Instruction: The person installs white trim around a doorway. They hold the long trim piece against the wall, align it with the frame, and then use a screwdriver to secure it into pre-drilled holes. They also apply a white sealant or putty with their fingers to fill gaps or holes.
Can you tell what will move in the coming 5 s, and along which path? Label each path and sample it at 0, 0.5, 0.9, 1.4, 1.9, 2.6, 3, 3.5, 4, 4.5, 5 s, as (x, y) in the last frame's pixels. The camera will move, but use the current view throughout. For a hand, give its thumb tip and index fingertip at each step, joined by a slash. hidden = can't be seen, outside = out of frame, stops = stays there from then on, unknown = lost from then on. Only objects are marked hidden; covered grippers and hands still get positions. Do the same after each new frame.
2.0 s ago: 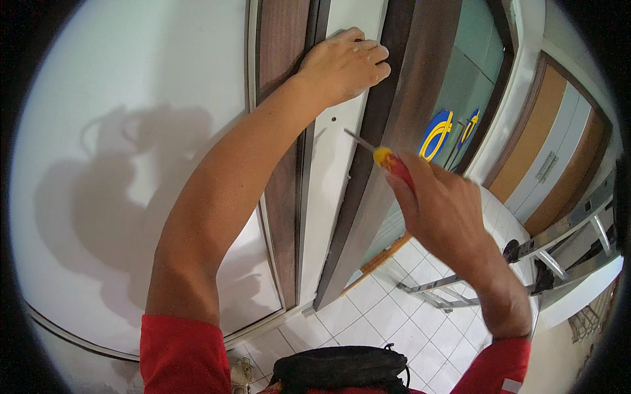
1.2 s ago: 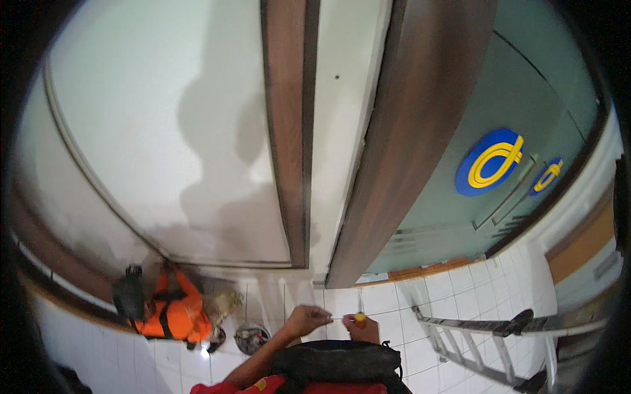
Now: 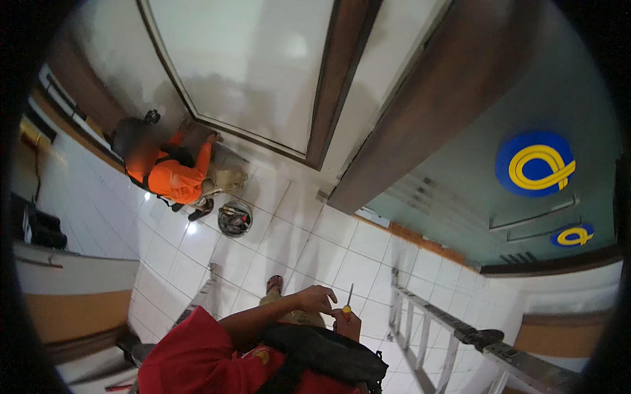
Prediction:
red and yellow screwdriver: (347, 309) (430, 334) (428, 333) (425, 332) (420, 328) (448, 319) (464, 314) (434, 321) (398, 327) (357, 330) (246, 371)
aluminium folding ladder: (200, 303) (200, 303) (166, 375) (160, 375) (155, 370) (203, 368) (253, 316) (275, 284) (293, 282) (336, 313) (336, 313)
left hand: (330, 311)/(330, 301) (230, 325)/(229, 326) (203, 322)/(192, 332) (202, 316)/(192, 308) (192, 320)/(177, 314) (239, 297)/(222, 292) (304, 242)/(286, 239) (314, 217)/(298, 220) (323, 223)/(299, 212) (310, 382)/(310, 374) (238, 371)/(242, 368)
right hand: (337, 311)/(336, 315) (419, 335)/(422, 338) (417, 331)/(418, 334) (419, 334)/(423, 336) (413, 331)/(418, 332) (437, 332)/(441, 335) (458, 317)/(460, 321) (452, 305)/(452, 307) (454, 300)/(452, 299) (343, 339)/(342, 337) (242, 375)/(243, 368)

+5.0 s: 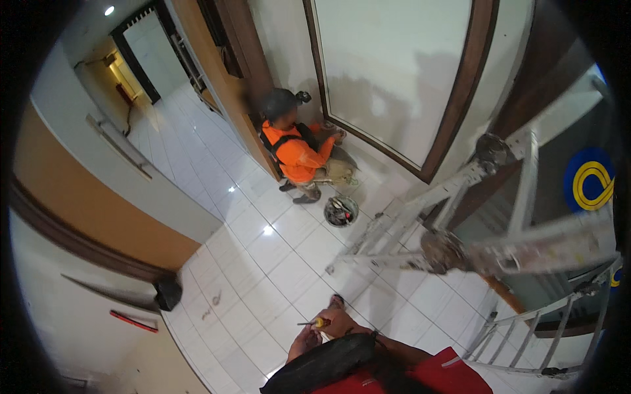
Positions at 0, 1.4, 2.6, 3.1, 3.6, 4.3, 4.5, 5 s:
red and yellow screwdriver: (320, 322) (357, 178) (385, 124) (432, 108) (480, 75) hidden hidden hidden
left hand: (308, 324)/(313, 323) (366, 158)/(369, 165) (408, 113)/(408, 117) (455, 107)/(456, 109) (495, 74)/(496, 77) unknown
right hand: (314, 325)/(318, 319) (350, 178)/(356, 181) unknown

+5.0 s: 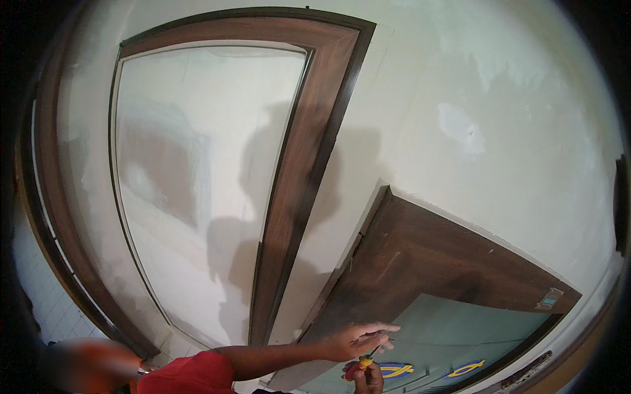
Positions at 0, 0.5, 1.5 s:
red and yellow screwdriver: (365, 363) (370, 362) (452, 208)
left hand: (383, 337)/(394, 332) (410, 149)/(410, 104) (408, 123)/(403, 73)
right hand: (360, 369)/(356, 364) (362, 369)/(361, 362) (447, 224)/(448, 213)

